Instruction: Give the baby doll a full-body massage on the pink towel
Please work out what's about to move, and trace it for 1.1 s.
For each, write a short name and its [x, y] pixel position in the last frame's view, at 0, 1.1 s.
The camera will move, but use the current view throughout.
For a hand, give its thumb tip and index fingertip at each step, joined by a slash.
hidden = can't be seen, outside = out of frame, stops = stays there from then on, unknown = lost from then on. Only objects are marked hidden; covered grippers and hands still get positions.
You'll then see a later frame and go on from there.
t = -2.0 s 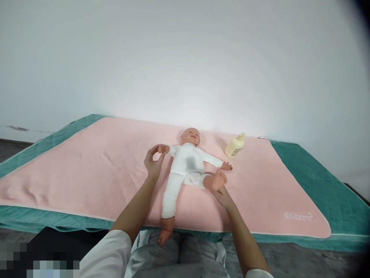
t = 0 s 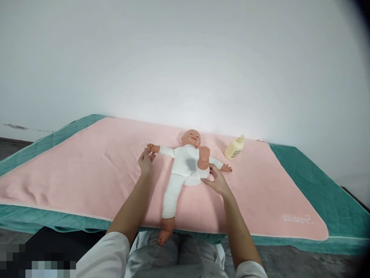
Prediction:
left hand: [147, 149]/[151, 148] [144, 151]/[142, 151]
right hand: [202, 178]/[203, 164] [205, 200]/[196, 193]

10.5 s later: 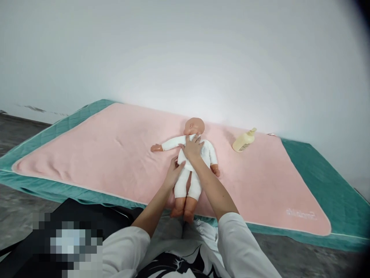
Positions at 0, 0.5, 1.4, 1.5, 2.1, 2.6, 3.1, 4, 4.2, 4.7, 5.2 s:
left hand: [185, 160]/[181, 154] [187, 170]/[178, 158] [191, 166]/[193, 164] [191, 166]/[193, 164] [190, 161]/[192, 157] [190, 161]/[192, 157] [190, 155]/[189, 156] [191, 155]/[192, 154] [192, 151]/[193, 146] [194, 150]/[197, 146] [193, 148]/[195, 147]
right hand: [181, 144]/[189, 135] [180, 145]/[188, 135] [199, 167]/[194, 165] [198, 167]/[194, 165] [198, 165]/[196, 157] [198, 164]/[195, 156] [198, 161]/[194, 156] [198, 158]/[195, 151] [198, 157]/[197, 149] [198, 152]/[196, 145] [197, 150]/[194, 145]

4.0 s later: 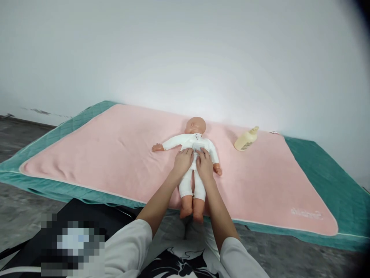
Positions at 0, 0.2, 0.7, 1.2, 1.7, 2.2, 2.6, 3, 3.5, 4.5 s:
left hand: [192, 154]/[193, 153] [193, 151]/[194, 146] [195, 149]/[198, 145] [195, 147]/[196, 147] [194, 147]/[197, 140] [193, 146]/[195, 141] [193, 147]/[195, 141] stops
right hand: [199, 157]/[196, 151] [200, 156]/[198, 148] [199, 152]/[197, 144] [198, 149]/[196, 145] [198, 146]/[197, 140] [196, 146]/[195, 141] stops

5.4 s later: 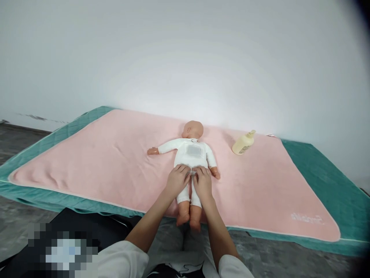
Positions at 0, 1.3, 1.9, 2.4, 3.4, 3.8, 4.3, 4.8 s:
left hand: [190, 173]/[192, 171] [191, 164]/[191, 166] [192, 161]/[192, 161] [192, 161]/[191, 162] [191, 157]/[194, 155] [191, 156]/[194, 151] [191, 154]/[194, 149] [192, 148]/[195, 146]
right hand: [197, 174]/[191, 170] [196, 166]/[192, 166] [198, 164]/[194, 162] [197, 163]/[193, 162] [197, 160]/[192, 155] [198, 157]/[193, 152] [196, 155]/[192, 149] [197, 149]/[193, 145]

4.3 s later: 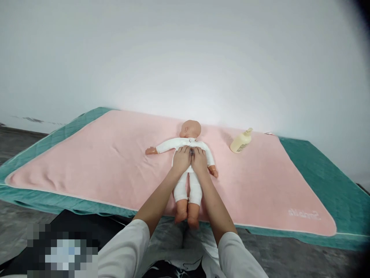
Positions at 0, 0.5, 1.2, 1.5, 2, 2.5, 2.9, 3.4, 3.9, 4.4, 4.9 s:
left hand: [189, 153]/[192, 149] [190, 148]/[192, 145] [189, 149]/[192, 145] [189, 148]/[190, 142] [188, 149]/[189, 144] [188, 172]/[190, 168] [187, 173]/[190, 169] [188, 173]/[191, 165] [189, 172]/[191, 164] [190, 171]/[191, 160] [191, 168]/[191, 160]
right hand: [194, 154]/[190, 149] [194, 149]/[191, 145] [194, 148]/[190, 145] [192, 147]/[190, 142] [191, 148]/[189, 143] [194, 170]/[191, 164] [194, 174]/[189, 167] [194, 173]/[190, 164] [193, 169]/[189, 163] [196, 169]/[192, 160] [194, 166]/[190, 159]

